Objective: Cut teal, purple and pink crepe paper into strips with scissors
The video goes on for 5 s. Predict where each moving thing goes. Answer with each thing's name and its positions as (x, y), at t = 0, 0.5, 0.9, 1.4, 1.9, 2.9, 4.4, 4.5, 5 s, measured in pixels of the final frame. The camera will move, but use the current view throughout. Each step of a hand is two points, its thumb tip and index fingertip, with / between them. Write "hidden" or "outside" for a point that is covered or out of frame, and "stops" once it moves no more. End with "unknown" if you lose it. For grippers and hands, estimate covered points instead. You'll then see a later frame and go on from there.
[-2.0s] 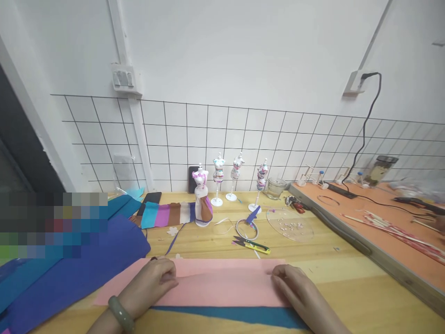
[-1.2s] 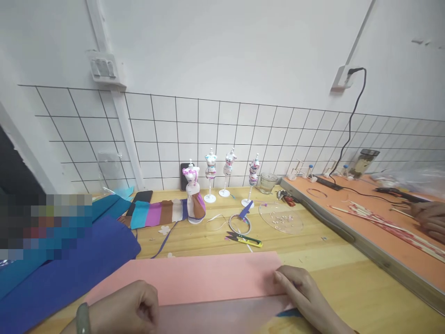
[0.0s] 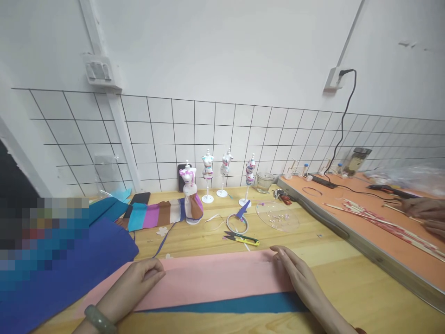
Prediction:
left hand: (165, 270)/(160, 281) (166, 267)/(162, 281) (133, 247)/(137, 263) (120, 240)/(130, 258) (144, 254)/(139, 268) (154, 284)/(154, 291) (141, 284)/(141, 291) (138, 286)/(143, 291) (128, 295)/(141, 294)
right hand: (279, 250)/(270, 251) (280, 249)/(272, 251) (274, 257)/(269, 254) (272, 259)/(268, 258) (272, 256)/(267, 257) (275, 275)/(273, 280) (278, 275)/(274, 275) (280, 275)/(274, 277) (281, 280)/(278, 289)

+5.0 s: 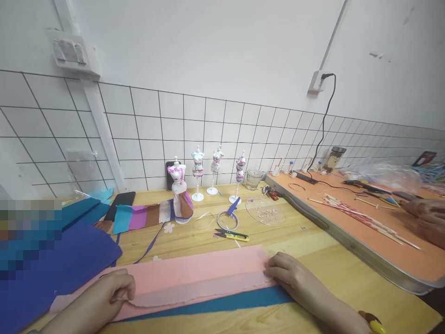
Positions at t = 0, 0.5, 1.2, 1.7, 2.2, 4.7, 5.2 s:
pink crepe paper sheet: (185, 280) (185, 281) (185, 280) (183, 283) (182, 284) hidden (149, 290)
left hand: (109, 307)/(124, 303) (115, 303)/(130, 302) (116, 304)/(126, 307) (137, 291)/(117, 310) (137, 293)/(117, 308) unknown
right hand: (270, 273)/(268, 283) (270, 274)/(267, 283) (273, 278)/(266, 282) (281, 281)/(267, 278) unknown

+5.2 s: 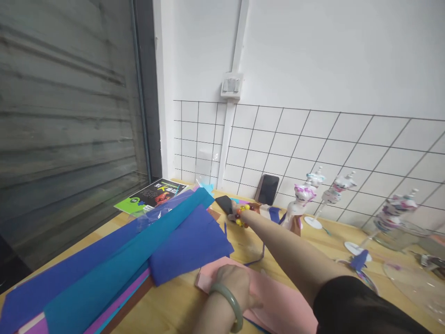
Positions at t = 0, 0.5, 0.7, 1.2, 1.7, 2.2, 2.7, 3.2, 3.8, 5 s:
pink crepe paper sheet: (275, 302) (303, 316) (301, 318) (315, 320) (318, 322) (316, 320) (312, 318) (313, 321) (310, 320) (307, 318)
left hand: (266, 308)/(247, 299) (257, 299)/(246, 298) (256, 295)/(246, 296) (256, 291)/(245, 290) (259, 295)/(246, 291) (256, 299)/(245, 291) (251, 296)/(239, 288) (253, 297)/(241, 289) (258, 303)/(247, 295) (257, 302)/(247, 294)

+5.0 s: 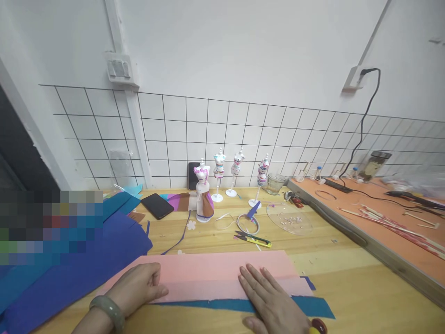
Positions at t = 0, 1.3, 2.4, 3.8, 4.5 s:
left hand: (164, 287)/(152, 286) (162, 290)/(154, 288) (112, 265)/(99, 287) (175, 288)/(174, 263) (175, 312)/(157, 278)
right hand: (249, 318)/(236, 278) (188, 316)/(179, 289) (205, 304)/(190, 295) (201, 309)/(190, 297) (199, 315)/(189, 297)

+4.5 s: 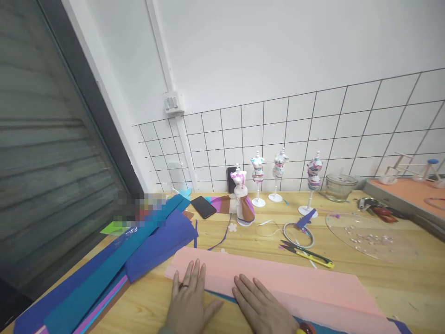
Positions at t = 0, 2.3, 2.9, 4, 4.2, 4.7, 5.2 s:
pink crepe paper sheet: (247, 278) (252, 278) (255, 279) (253, 280) (255, 282) (264, 282) (251, 255)
right hand: (242, 310)/(232, 291) outside/(361, 301) outside/(313, 294) (274, 270)/(279, 273) (275, 270)/(276, 273) (288, 269)/(282, 270) (288, 256)/(295, 267)

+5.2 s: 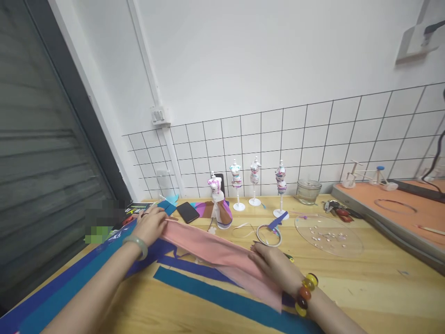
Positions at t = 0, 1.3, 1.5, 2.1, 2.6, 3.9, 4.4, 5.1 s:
pink crepe paper sheet: (219, 253) (217, 248) (216, 248) (220, 249) (224, 245) (217, 244) stops
yellow and black snips: (289, 258) (289, 258) (289, 258) (289, 258) (289, 258) (289, 258) (263, 247) (261, 256)
left hand: (166, 219)/(169, 221) (216, 248)/(211, 264) (219, 252)/(213, 269) (221, 252)/(217, 260) (221, 255)/(219, 259) (226, 260)/(232, 259) (224, 260)/(228, 256) (225, 264)/(230, 261)
right hand: (250, 253)/(256, 263) (235, 262)/(232, 252) (234, 269)/(230, 252) (244, 260)/(236, 244) (255, 249)/(247, 241) (229, 282)/(230, 290) (279, 259)/(268, 258) (257, 262)/(265, 267)

